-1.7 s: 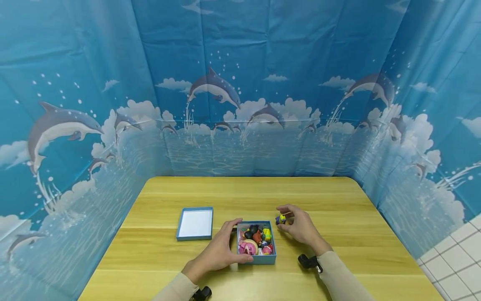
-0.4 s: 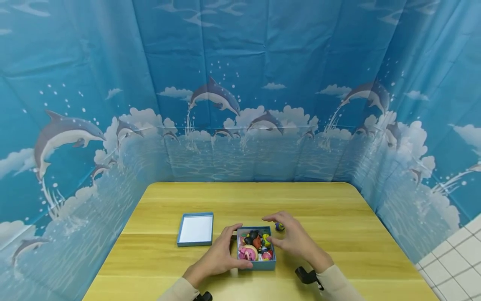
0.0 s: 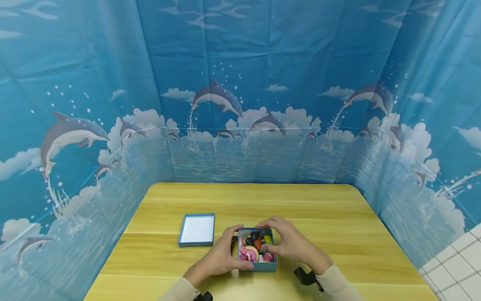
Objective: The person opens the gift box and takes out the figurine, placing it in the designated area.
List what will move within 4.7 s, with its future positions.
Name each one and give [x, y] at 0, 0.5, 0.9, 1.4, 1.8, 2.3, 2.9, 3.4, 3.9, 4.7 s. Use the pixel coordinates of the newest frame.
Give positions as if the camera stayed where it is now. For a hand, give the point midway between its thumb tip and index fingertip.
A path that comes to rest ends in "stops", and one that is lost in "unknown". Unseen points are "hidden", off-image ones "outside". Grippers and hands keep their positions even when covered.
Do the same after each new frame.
right hand: [266, 238] [261, 248] [258, 252] [256, 252] [254, 252] [254, 253] [253, 253] [253, 253] [253, 252] [256, 246]

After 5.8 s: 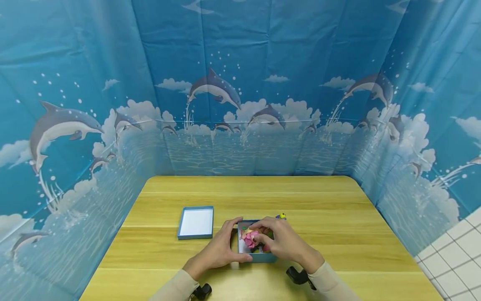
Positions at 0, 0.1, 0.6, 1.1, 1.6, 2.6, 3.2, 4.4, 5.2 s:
pink bear figurine: [251, 238] [251, 238] [254, 238] [256, 236] [258, 234] [268, 230] [273, 226] [283, 225] [288, 223]
right hand: [259, 234] [259, 233] [261, 231] [262, 229] [263, 228] [269, 232] [276, 228] [286, 226] [295, 223]

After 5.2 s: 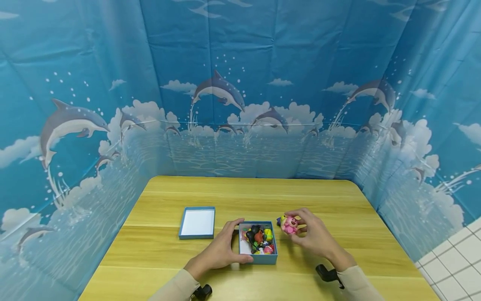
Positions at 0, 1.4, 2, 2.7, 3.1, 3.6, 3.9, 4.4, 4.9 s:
pink bear figurine: [289, 225] [299, 224] [300, 224] [298, 220] stops
right hand: [296, 225] [304, 224] [305, 223] [303, 217] [303, 217] [303, 217] [303, 218] [303, 216] [294, 217]

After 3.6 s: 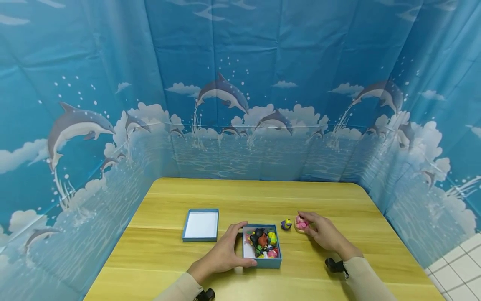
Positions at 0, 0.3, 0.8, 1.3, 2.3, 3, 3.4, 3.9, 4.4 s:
right hand: [308, 221] [308, 222] [308, 219] [299, 220] [280, 235] [271, 241] [270, 244] stops

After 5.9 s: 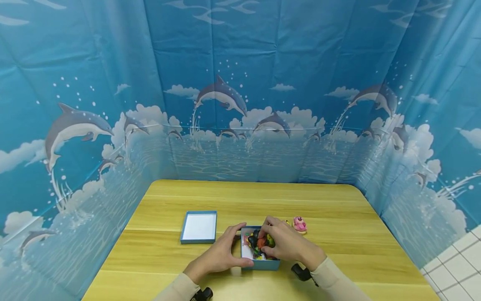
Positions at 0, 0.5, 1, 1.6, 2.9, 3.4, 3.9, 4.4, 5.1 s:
red-orange and green figurine: [261, 243] [261, 243] [261, 241] [263, 239] [270, 232] [271, 229] [273, 227] [276, 226] [280, 225]
right hand: [269, 245] [268, 245] [268, 243] [268, 240] [274, 233] [274, 230] [277, 228] [279, 226] [283, 226]

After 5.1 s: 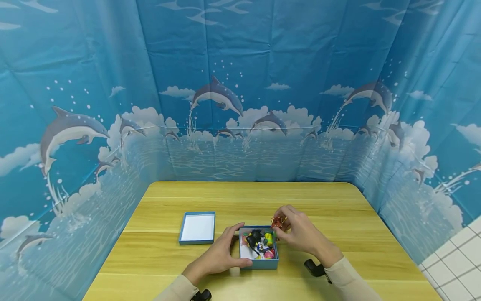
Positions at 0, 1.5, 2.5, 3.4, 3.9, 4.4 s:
red-orange and green figurine: [278, 224] [288, 221] [297, 218] [308, 216] [312, 217] [315, 218]
right hand: [281, 225] [290, 221] [301, 217] [312, 214] [317, 216] [320, 218]

